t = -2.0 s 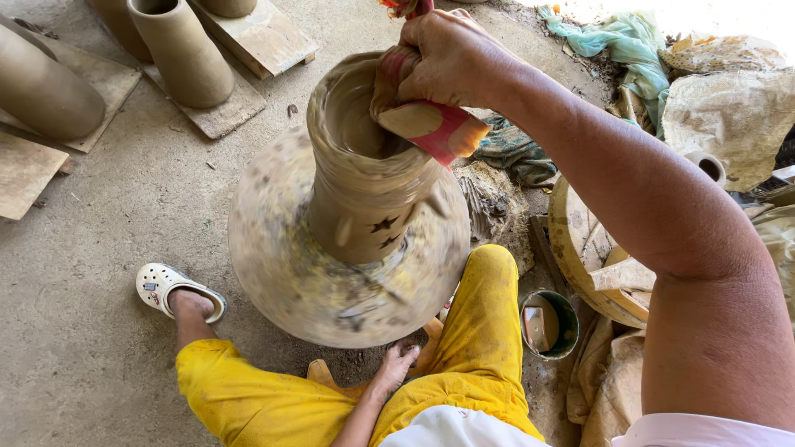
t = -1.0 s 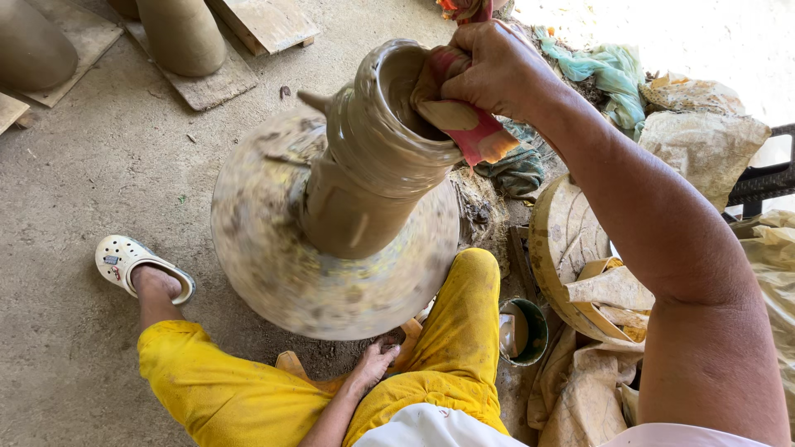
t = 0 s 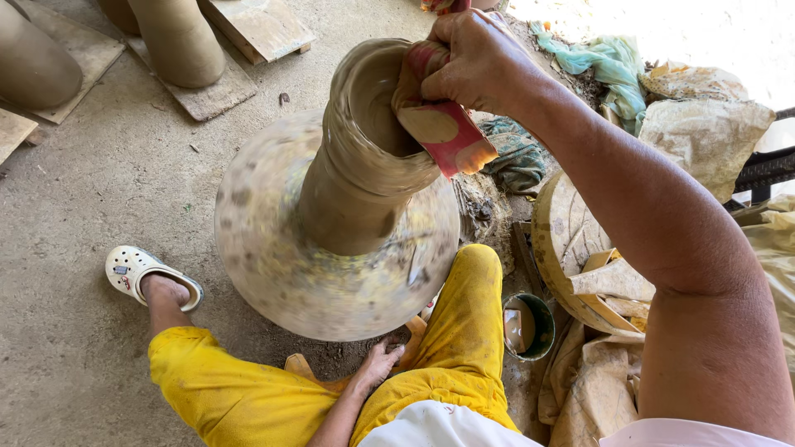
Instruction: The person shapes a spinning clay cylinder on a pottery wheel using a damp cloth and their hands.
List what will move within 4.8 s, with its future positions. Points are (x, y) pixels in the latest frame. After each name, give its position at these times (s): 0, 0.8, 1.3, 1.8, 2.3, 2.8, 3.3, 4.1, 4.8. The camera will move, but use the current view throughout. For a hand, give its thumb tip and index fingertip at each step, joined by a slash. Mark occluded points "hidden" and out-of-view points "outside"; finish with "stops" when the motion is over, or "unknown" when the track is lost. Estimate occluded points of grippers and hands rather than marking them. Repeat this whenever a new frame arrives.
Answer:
red clay-stained cloth: (437, 118) (436, 118) (427, 112) (427, 119) (434, 118) (515, 121) (460, 131) (466, 153) (468, 145)
round pottery wheel: (337, 230) (337, 230) (337, 230) (337, 230) (337, 230) (341, 234) (325, 235) (322, 236) (317, 233)
clay cylinder with star cutouts: (368, 155) (365, 159) (365, 158) (365, 157) (364, 159) (370, 157) (351, 157) stops
left hand: (406, 345)/(403, 336) (403, 348)/(400, 338) (403, 347)/(400, 339) (404, 347)/(401, 338) (404, 351)/(399, 341) (245, 273)/(195, 272) (229, 286)/(199, 290) (234, 311)/(232, 307) (210, 290)/(209, 288)
right hand: (422, 93)/(434, 68) (430, 90)/(448, 70) (419, 84)/(442, 65) (424, 83)/(443, 64) (434, 83)/(451, 80) (533, 110)/(531, 98) (427, 135)/(426, 111) (426, 162)/(432, 134) (431, 163)/(430, 138)

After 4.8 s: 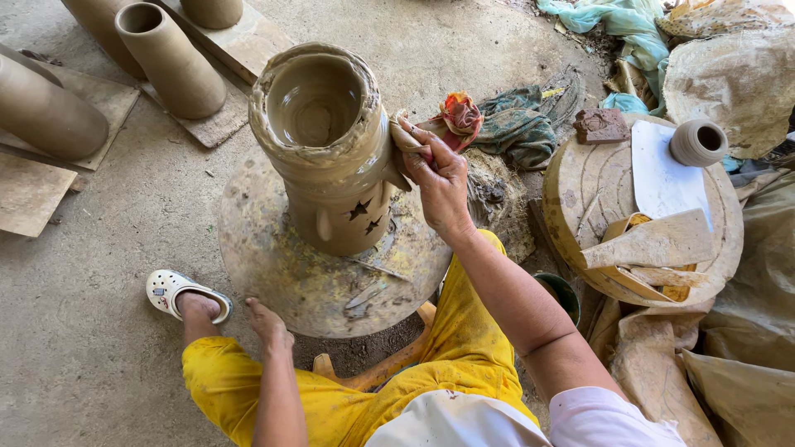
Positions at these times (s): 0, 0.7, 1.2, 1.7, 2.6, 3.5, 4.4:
red clay-stained cloth: (442, 127) (437, 127) (438, 127) (438, 136) (461, 136) (428, 103) (438, 106)
round pottery wheel: (337, 236) (331, 232) (333, 233) (333, 233) (360, 221) (331, 238) (329, 234)
left hand: (250, 301)/(251, 299) (282, 315)/(285, 315) (330, 319)/(331, 323) (389, 317)/(394, 326) (235, 262)/(184, 259) (254, 303)/(258, 317) (404, 335)/(398, 329)
right hand: (407, 152)/(404, 127) (398, 151)/(394, 127) (402, 158)/(396, 134) (411, 169)/(403, 148) (464, 137)/(454, 115) (393, 126)/(383, 103) (391, 136)/(384, 114)

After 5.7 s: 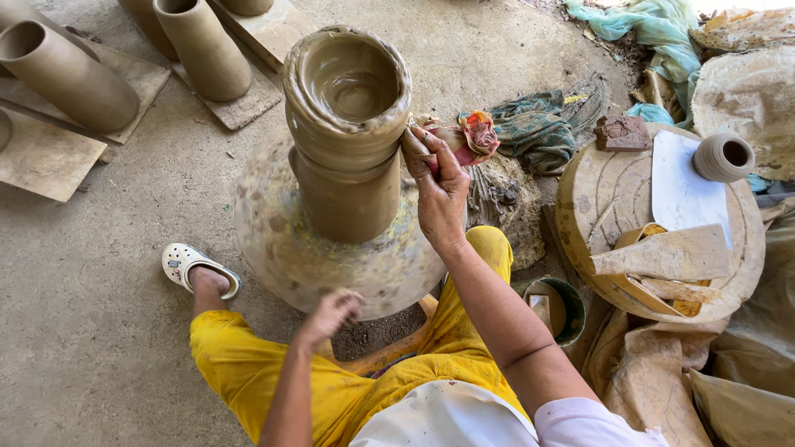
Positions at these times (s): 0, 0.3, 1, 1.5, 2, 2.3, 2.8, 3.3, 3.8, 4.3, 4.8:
red clay-stained cloth: (462, 140) (456, 139) (556, 113) (511, 269) (480, 338) (481, 327) (559, 328) (641, 338) (485, 313) (484, 303) (514, 306)
round pottery wheel: (349, 221) (349, 222) (310, 205) stops
clay cylinder with star cutouts: (348, 143) (346, 144) (339, 179) stops
left hand: (356, 300)/(364, 304) (271, 271)/(234, 291) (231, 319)/(185, 325) (292, 342)/(259, 323) (276, 359)/(243, 345) (270, 363)/(238, 347) (287, 363)/(267, 343) (284, 363)/(268, 346) (291, 362)/(279, 344) (294, 367)/(284, 349) (413, 339)/(418, 316)
right hand: (413, 154)/(416, 128) (403, 153)/(405, 129) (505, 151)/(521, 109) (523, 252)/(561, 218) (486, 321)/(484, 321) (495, 293)/(499, 292) (571, 324)/(575, 314) (659, 335)/(666, 336) (479, 315)/(477, 317) (481, 301)/(481, 300) (505, 304)/(510, 310)

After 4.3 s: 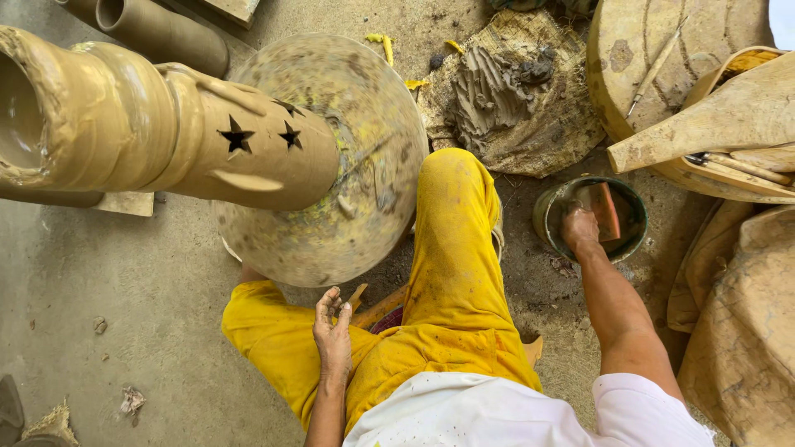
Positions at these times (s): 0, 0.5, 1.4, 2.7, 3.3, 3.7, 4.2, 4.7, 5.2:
red clay-stained cloth: (571, 211) (600, 212) (638, 223) outside outside outside (283, 55) (297, 45) (299, 41)
round pottery wheel: (318, 161) (318, 161) (318, 161) (318, 161) (335, 184) (298, 199) (298, 199) (393, 168) (310, 195)
clay cylinder with star cutouts: (168, 130) (168, 130) (168, 130) (168, 130) (168, 130) (168, 130) (309, 107) stops
left hand: (348, 306)/(338, 292) (420, 278)/(420, 254) (676, 241)/(680, 237) (411, 182)/(405, 174) (474, 111)/(397, 73) (376, 166)/(358, 153) (241, 210)/(192, 194) (384, 243)/(369, 258) (248, 172)/(212, 144)
right hand: (565, 210)/(570, 208) (586, 211)/(596, 217) (578, 248)/(570, 226) (494, 17)/outside (338, 10)/outside (406, 26)/outside (260, 145)/outside (288, 146)/outside (287, 157)/outside

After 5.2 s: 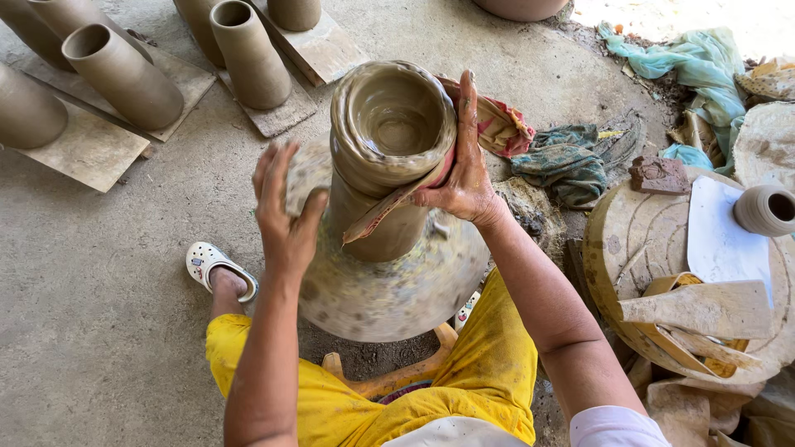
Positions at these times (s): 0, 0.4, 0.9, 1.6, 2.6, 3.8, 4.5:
red clay-stained cloth: (472, 130) (474, 117) (468, 112) (463, 117) (470, 122) (473, 109) (480, 108)
left hand: (322, 196)/(290, 154) (356, 171)/(326, 102) (353, 162)/(318, 100) (342, 169)/(312, 119) (350, 166)/(319, 117) (350, 153)/(320, 105) (358, 153)/(326, 102)
right hand: (411, 204)/(472, 80) (409, 201)/(471, 70) (408, 196)/(455, 62) (393, 200)/(452, 67) (401, 208)/(463, 74) (410, 194)/(463, 61) (406, 182)/(471, 49)

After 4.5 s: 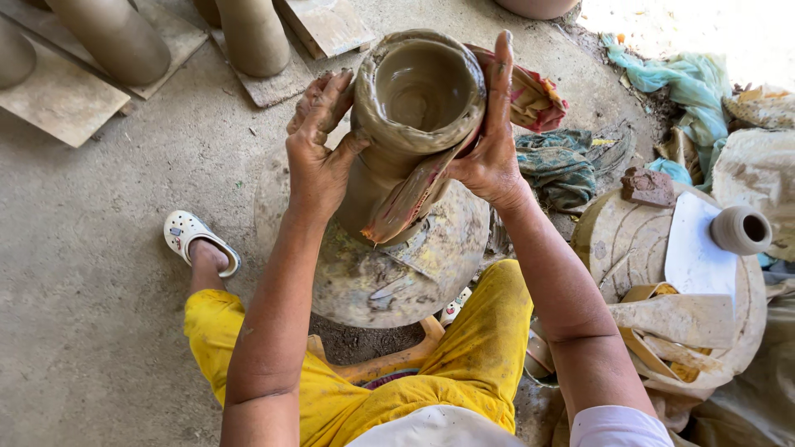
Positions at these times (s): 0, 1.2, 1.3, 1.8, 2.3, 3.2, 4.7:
round pottery wheel: (375, 223) (375, 223) (371, 224) (371, 231) (392, 222) stops
left hand: (377, 136)/(349, 77) (285, 194)/(213, 188) (289, 230)/(237, 240) (273, 246)/(246, 250) (332, 187)/(299, 120) (364, 155)/(327, 89) (364, 150)/(329, 88)
right hand: (427, 173)/(508, 43) (420, 182)/(518, 56) (415, 180)/(517, 56) (437, 191)/(518, 57) (438, 191)/(489, 52) (420, 193)/(478, 58) (416, 190)/(484, 47)

